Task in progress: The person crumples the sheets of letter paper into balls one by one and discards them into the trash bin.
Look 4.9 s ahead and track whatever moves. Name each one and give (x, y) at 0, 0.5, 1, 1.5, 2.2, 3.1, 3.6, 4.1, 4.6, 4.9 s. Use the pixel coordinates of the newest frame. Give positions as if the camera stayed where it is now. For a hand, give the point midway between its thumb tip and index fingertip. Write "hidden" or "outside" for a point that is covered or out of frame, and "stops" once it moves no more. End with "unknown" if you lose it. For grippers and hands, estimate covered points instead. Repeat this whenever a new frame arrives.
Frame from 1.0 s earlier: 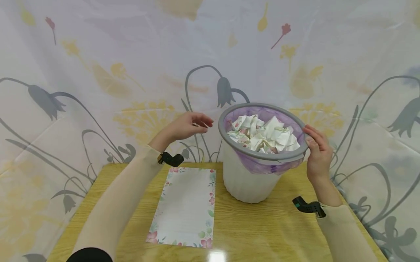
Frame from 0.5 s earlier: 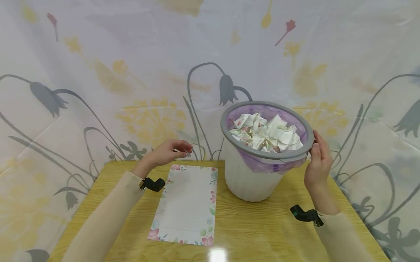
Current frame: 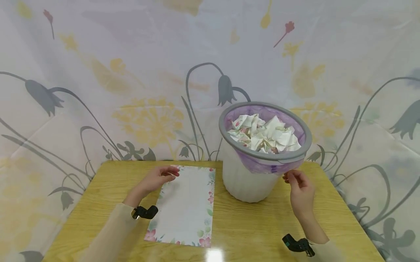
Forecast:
floral-bordered letter paper: (184, 205) (184, 205) (187, 203) (188, 202) (190, 201) (191, 198) (189, 191) (193, 194) (195, 194) (197, 193)
left hand: (179, 174) (168, 188) (169, 194) (169, 192) (173, 193) (176, 191) (167, 183) (181, 186) (195, 191) (197, 188)
right hand: (289, 172) (253, 198) (228, 200) (217, 195) (208, 200) (212, 194) (216, 190) (212, 190) (204, 188) (203, 187)

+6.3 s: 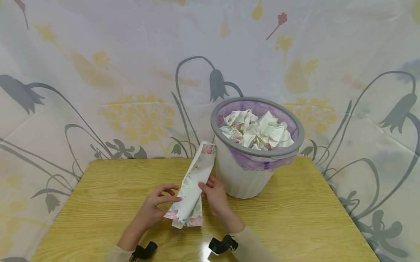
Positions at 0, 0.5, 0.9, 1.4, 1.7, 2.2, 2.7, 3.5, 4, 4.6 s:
floral-bordered letter paper: (193, 186) (189, 182) (186, 184) (193, 182) (195, 182) (193, 179) (187, 174) (194, 189) (200, 186) (199, 184)
left hand: (183, 203) (179, 193) (179, 185) (186, 179) (189, 182) (187, 180) (178, 177) (190, 182) (191, 180) (203, 179)
right hand: (202, 177) (195, 190) (192, 194) (199, 194) (207, 192) (207, 189) (209, 183) (196, 190) (198, 190) (199, 187)

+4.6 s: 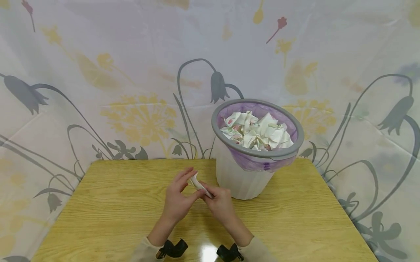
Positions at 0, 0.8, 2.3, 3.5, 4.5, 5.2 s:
floral-bordered letter paper: (199, 185) (195, 188) (197, 194) (200, 190) stops
left hand: (203, 180) (195, 177) (195, 181) (203, 189) (203, 187) (205, 192)
right hand: (200, 187) (201, 190) (202, 201) (205, 192) (207, 184) (207, 186)

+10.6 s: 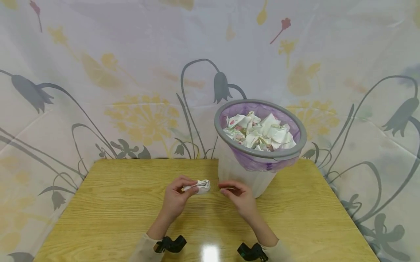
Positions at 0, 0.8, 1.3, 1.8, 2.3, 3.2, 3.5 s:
floral-bordered letter paper: (199, 187) (181, 176) (165, 166) (163, 155) (182, 138) (233, 112) (248, 123)
left hand: (200, 185) (182, 175) (167, 165) (165, 154) (183, 138) (231, 110) (250, 118)
right hand: (223, 187) (301, 165) (308, 136) (301, 133) stops

